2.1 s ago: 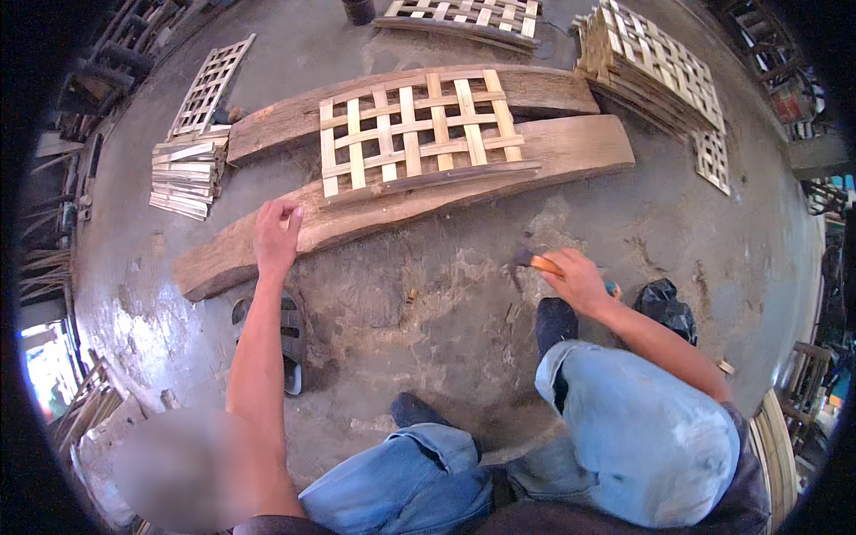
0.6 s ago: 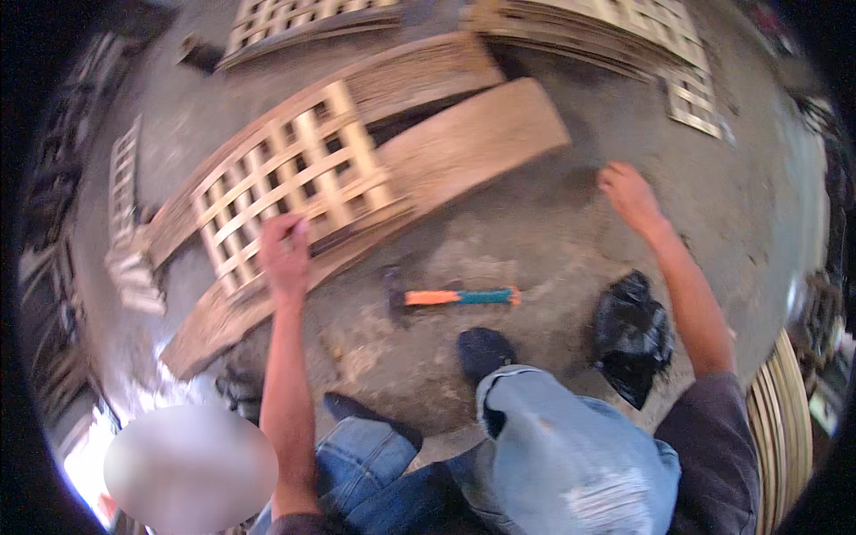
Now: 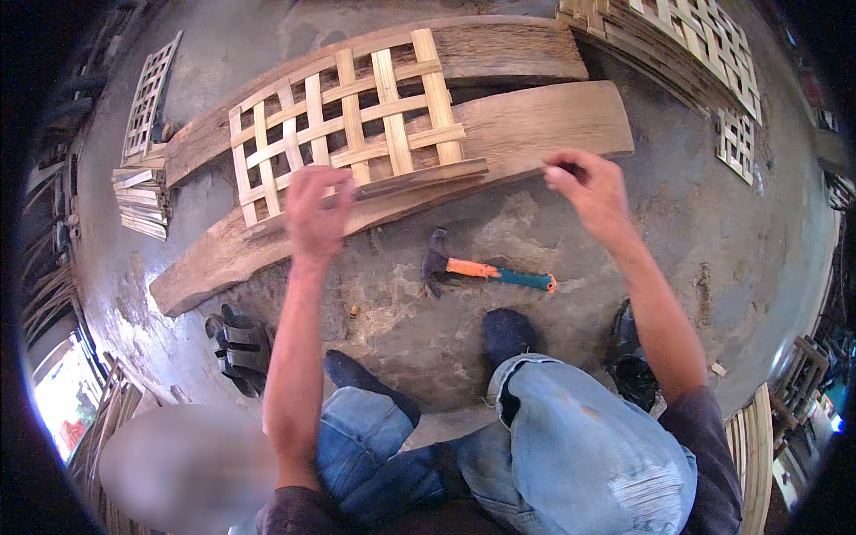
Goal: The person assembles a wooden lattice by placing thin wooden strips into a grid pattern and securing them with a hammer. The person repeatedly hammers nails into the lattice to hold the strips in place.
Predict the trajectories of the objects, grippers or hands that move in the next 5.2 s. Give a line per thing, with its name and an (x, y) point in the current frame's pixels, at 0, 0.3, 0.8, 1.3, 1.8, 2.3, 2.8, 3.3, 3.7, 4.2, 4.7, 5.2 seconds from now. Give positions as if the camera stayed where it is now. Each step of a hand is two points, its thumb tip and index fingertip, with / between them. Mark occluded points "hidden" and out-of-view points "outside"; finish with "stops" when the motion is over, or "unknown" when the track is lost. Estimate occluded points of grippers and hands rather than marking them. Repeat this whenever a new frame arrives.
claw hammer with orange and teal handle: (479, 270) (479, 270) (479, 270) (479, 270) (479, 270) (479, 270) (479, 270) (479, 270) (479, 270) (485, 269) (516, 168) (495, 165)
left hand: (352, 182)/(344, 175) (442, 184)/(437, 169) (442, 183)/(436, 167) (443, 182)/(437, 167) (440, 179)/(438, 157) (442, 179)/(438, 156) (452, 179)/(445, 155) (454, 172)/(444, 148) (453, 173)/(435, 141) (448, 174)/(432, 145) stops
right hand: (549, 175)/(545, 165) (475, 157)/(471, 146) (463, 168)/(457, 155) (463, 170)/(457, 161) (465, 169)/(456, 159) (465, 168)/(456, 159) (465, 173)/(454, 159) (470, 171)/(463, 160) (469, 170)/(464, 157) (472, 280)/(466, 259) (514, 179)/(515, 181) (495, 174)/(502, 172)

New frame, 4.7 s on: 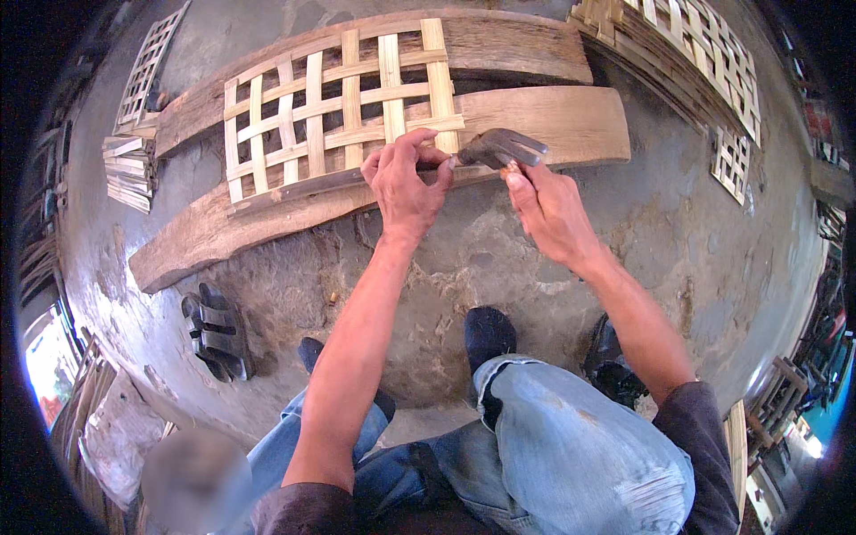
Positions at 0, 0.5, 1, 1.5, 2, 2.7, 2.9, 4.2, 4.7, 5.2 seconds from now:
claw hammer with orange and teal handle: (514, 163) (492, 158) (510, 162) (521, 184) (504, 156) (501, 162) (520, 165) (506, 169) (478, 160) (492, 170)
left hand: (442, 164)/(431, 132) (444, 166)/(430, 136) (446, 165)/(431, 133) (418, 164)/(416, 151) (420, 170)/(415, 158) (421, 170)/(417, 160) (421, 169)/(417, 160) (420, 166)/(415, 156) stops
right hand: (512, 174)/(511, 177) (493, 167)/(500, 166) (505, 177)/(509, 165) (519, 202)/(521, 188) (499, 171)/(509, 176) (488, 179)/(501, 173) (493, 177)/(504, 178) (474, 174)/(489, 171) (471, 169)/(490, 171) (491, 188)/(505, 182)

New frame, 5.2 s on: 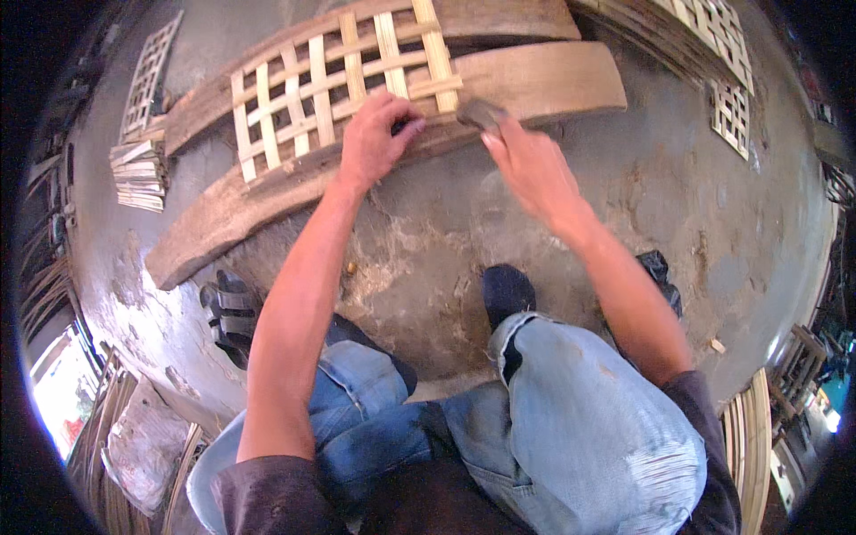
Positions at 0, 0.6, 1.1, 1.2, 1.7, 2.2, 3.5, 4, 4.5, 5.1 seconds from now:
claw hammer with orange and teal handle: (492, 126) (565, 210) (578, 210) (578, 210) (578, 210) (583, 213) (567, 208) stops
left hand: (420, 126)/(414, 120) (135, 185)/(132, 180) (222, 153)/(225, 153) (228, 144)/(239, 146) (236, 142)/(247, 143) (246, 139)/(253, 141) (258, 148)/(260, 136) (253, 144)/(257, 129) stops
right hand: (493, 143)/(507, 138) (553, 210)/(564, 196) (525, 57)/(534, 59) (494, 59)/(507, 63) (564, 160)/(573, 161) (599, 226)/(602, 222) (460, 62)/(472, 61) (494, 115)/(502, 121) (491, 116)/(500, 122) (499, 117)/(508, 124)

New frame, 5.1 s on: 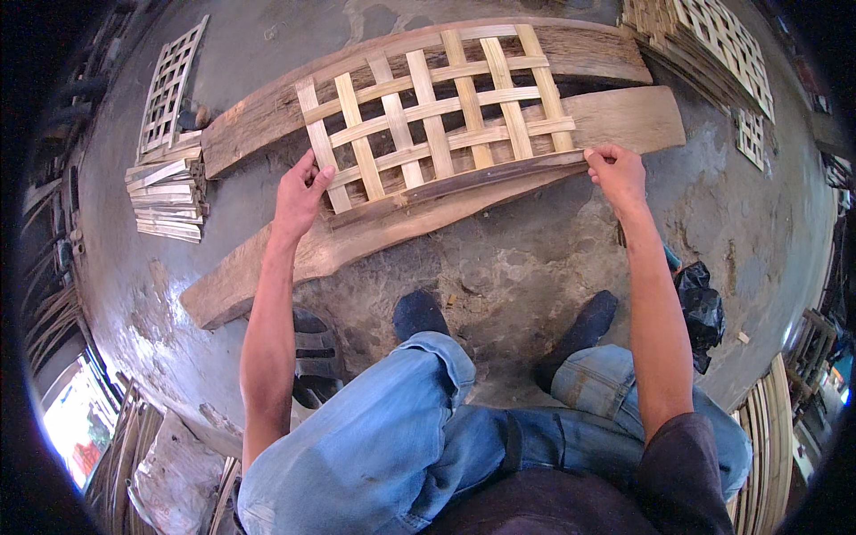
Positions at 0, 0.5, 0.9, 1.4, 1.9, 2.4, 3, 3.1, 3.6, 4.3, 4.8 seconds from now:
woven bamboo lattice panel with edge strip: (441, 120) (441, 119) (438, 118) (438, 116) (452, 119) (400, 87) outside (392, 6) (462, 193) (462, 200) (457, 222)
left hand: (333, 167)/(327, 149) (329, 181)/(311, 149) (327, 182)/(307, 151) (327, 183)/(307, 152) (328, 189)/(325, 180) (268, 176)/(258, 152) (175, 150)/(183, 137) (180, 155)/(192, 151) (316, 187)/(319, 202) (346, 197)/(344, 205) (317, 221)/(315, 234)
right hand: (586, 151)/(590, 156) (545, 88)/(551, 83) (547, 90)/(549, 84) (556, 90)/(552, 83) (591, 107)/(584, 92) (539, 29)/(541, 16) (651, 0)/(636, 2) (656, 15)/(653, 37) (596, 152)/(599, 169) (577, 168)/(580, 182) (600, 169)/(607, 186)

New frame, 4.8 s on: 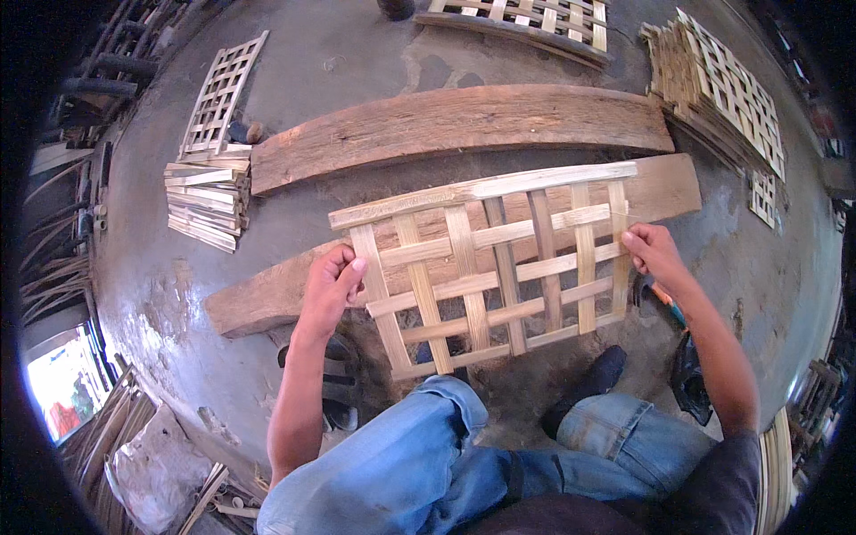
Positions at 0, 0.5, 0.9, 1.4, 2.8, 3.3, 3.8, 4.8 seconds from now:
woven bamboo lattice panel with edge strip: (492, 274) (476, 260) (472, 267) (473, 198) (499, 240) (522, 250) (530, 260) (527, 274)
left hand: (363, 256)/(359, 268) (311, 269)/(316, 277) (306, 270)/(312, 278) (247, 269)/(258, 252) (285, 264)/(300, 257) (352, 252)/(370, 212) (405, 294)/(393, 245) (410, 276)/(404, 271)
right hand: (622, 234)/(627, 250) (632, 227)/(639, 243) (634, 228)/(640, 245) (687, 172)/(659, 183) (671, 161)/(659, 169) (697, 167)/(684, 177) (722, 180)/(704, 191) (719, 181)/(700, 185)

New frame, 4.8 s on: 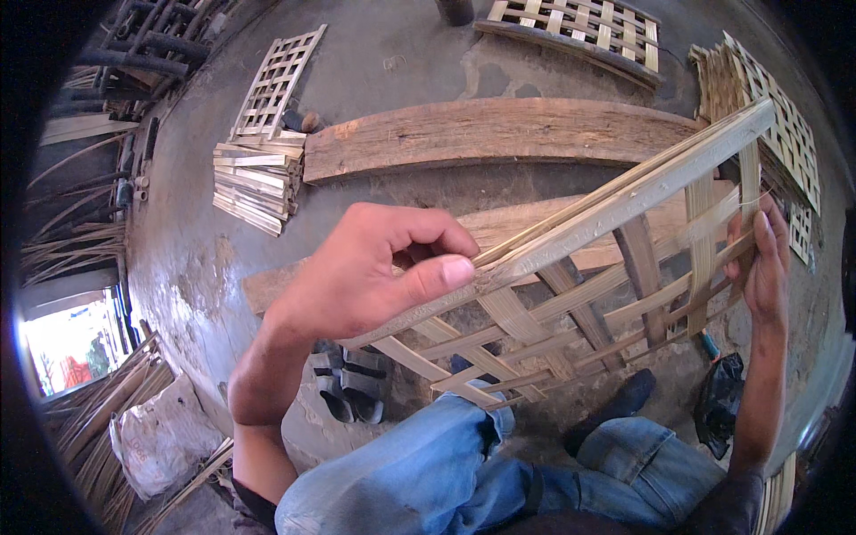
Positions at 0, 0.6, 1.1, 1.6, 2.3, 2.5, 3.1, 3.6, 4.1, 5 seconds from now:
claw hammer with orange and teal handle: (704, 340) (704, 340) (704, 340) (704, 340) (704, 340) (704, 340) (704, 340) (704, 340) (704, 340) (680, 330)
woven bamboo lattice panel with edge strip: (575, 284) (574, 286) (585, 274) (576, 260) (578, 257) (564, 251) (569, 253) (563, 267) (574, 264) (567, 266)
left hand: (468, 272)/(459, 267) (462, 315)/(453, 270) (451, 322)/(452, 277) (439, 346)/(453, 310) (439, 343)/(452, 306) (426, 342)/(450, 320) (427, 319)/(428, 282) (483, 232)/(479, 218) (515, 223)/(506, 215) (515, 220)/(506, 209)
right hand: (759, 209)/(742, 212) (746, 205)/(730, 210) (751, 202)/(733, 197) (755, 262)/(745, 229) (738, 266)/(740, 237) (748, 263)/(742, 239) (748, 253)/(740, 232) (707, 193)/(699, 197) (704, 280)/(710, 277) (686, 348)/(682, 343)

